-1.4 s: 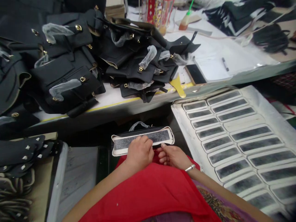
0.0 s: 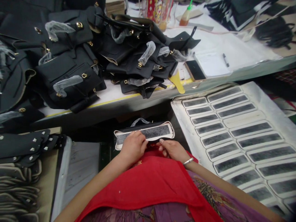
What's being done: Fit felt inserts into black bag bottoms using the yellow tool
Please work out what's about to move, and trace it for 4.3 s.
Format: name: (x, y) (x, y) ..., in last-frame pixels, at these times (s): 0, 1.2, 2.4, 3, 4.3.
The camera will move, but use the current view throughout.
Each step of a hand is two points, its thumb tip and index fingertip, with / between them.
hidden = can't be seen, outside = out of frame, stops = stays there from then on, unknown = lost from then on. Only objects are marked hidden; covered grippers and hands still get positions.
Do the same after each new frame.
black bag with grey felt insert: (144, 135) (141, 129) (150, 137) (155, 135) (149, 135)
yellow plastic tool: (177, 83) (177, 83) (177, 83) hidden (183, 123)
left hand: (147, 141)/(144, 144) (128, 139)/(128, 140) (147, 142)/(149, 129) (172, 128)/(176, 119) (166, 129)/(173, 129)
right hand: (160, 139)/(158, 148) (135, 136)/(135, 145) (188, 97)/(186, 98) unknown

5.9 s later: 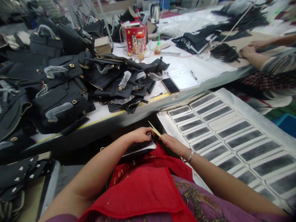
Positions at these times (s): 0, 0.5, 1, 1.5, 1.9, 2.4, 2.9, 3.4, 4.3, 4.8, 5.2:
yellow plastic tool: (157, 133) (158, 137) (154, 138) (157, 139) (159, 141) (159, 139) (160, 140) (156, 140) (165, 134) (167, 142) (169, 149)
left hand: (150, 139)/(154, 136) (149, 139)/(151, 127) (150, 139)/(146, 124) (147, 125)/(149, 127) (150, 128)/(152, 133) (150, 129)/(149, 137) (147, 133)/(145, 142) (143, 137)/(145, 141) (152, 156)/(142, 133) (149, 134)/(149, 132) (159, 142)/(155, 143)
right hand: (160, 137)/(162, 142) (157, 129)/(161, 135) (151, 128)/(155, 131) (149, 130)/(154, 132) (150, 132)/(154, 134) (149, 132)/(153, 134) (147, 135)/(151, 135) (143, 136)/(149, 136) (156, 124)/(160, 126) unknown

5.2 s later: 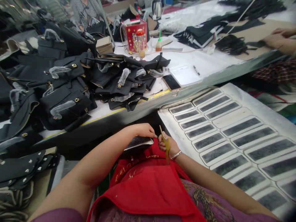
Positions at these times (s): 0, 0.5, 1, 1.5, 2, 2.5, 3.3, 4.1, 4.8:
black bag with grey felt insert: (132, 142) (132, 145) (130, 145) (130, 145) (125, 145) (122, 147) (119, 145) (121, 146) (121, 147)
yellow plastic tool: (166, 144) (164, 152) (160, 153) (157, 153) (156, 154) (152, 151) (148, 149) (151, 149) (151, 148)
left hand: (157, 138)/(154, 139) (155, 137)/(156, 131) (150, 137)/(156, 130) (149, 137)/(156, 129) (146, 150)/(148, 127) (146, 149)/(148, 128) (139, 149)/(143, 129) (142, 155)/(145, 131) (145, 156)/(144, 131)
right hand: (163, 130)/(161, 140) (160, 139)/(163, 144) (157, 140)/(161, 145) (155, 141)/(159, 146) (154, 141)/(158, 145) (151, 141)/(155, 143) (146, 138)/(151, 139) stops

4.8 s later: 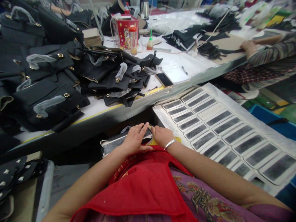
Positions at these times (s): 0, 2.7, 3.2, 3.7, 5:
black bag with grey felt insert: (126, 141) (128, 139) (128, 139) (129, 139) (132, 135)
yellow plastic tool: (154, 140) (160, 112) (157, 114) (155, 111) (150, 107)
left hand: (151, 148)/(148, 124) (151, 136)/(148, 125) (151, 135)/(148, 124) (151, 137)/(147, 126) (154, 135)/(147, 124)
right hand: (152, 129)/(154, 131) (165, 93)/(158, 107) (161, 95)/(156, 109) (151, 94)/(151, 108) (141, 94)/(144, 108)

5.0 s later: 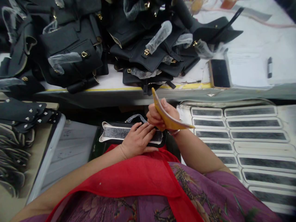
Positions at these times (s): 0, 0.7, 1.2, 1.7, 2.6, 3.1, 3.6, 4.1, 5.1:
black bag with grey felt insert: (132, 134) (130, 139) (129, 138) (129, 141) (130, 142) (132, 143) (134, 143) (134, 141) (133, 139)
yellow plastic tool: (168, 118) (193, 170) (178, 169) (182, 165) (179, 180) (180, 180) (183, 167) (184, 171) (184, 155)
left hand: (157, 150)/(156, 131) (155, 153)/(158, 130) (154, 147)/(160, 129) (151, 144)/(157, 133) (158, 150)/(157, 148) (160, 150)/(157, 151) (161, 151)/(158, 150) (159, 151)/(158, 152) (160, 156)/(163, 127)
right hand: (164, 93)/(159, 115) (224, 158)/(190, 161) (186, 155)/(177, 160) (172, 163)/(173, 152) (173, 175)/(168, 179) (173, 173)/(170, 181) (172, 162)/(173, 171) (176, 167)/(176, 176) (175, 154)/(176, 160)

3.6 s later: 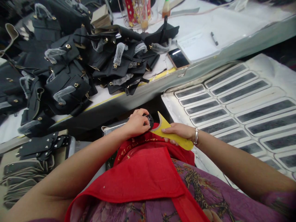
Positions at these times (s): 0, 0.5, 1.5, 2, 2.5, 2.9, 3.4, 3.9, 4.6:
black bag with grey felt insert: (127, 127) (126, 126) (126, 127) (127, 125) (125, 127) (124, 128) (124, 128) (118, 127) (111, 130)
yellow plastic tool: (170, 131) (171, 132) (166, 121) (166, 117) (176, 112) (164, 113) hidden hidden (112, 119)
left hand: (149, 126)/(148, 127) (148, 127)/(149, 128) (152, 132)/(147, 110) (152, 129)/(149, 111) (145, 123)/(146, 112) (146, 128)/(146, 113) (145, 126)/(145, 114) (134, 126)/(135, 115) (86, 131)/(102, 126)
right hand: (161, 131)/(164, 138) (162, 132)/(167, 140) (159, 123)/(164, 128) (157, 120)/(164, 125) (165, 111)/(164, 112) (156, 111)/(159, 109) unknown

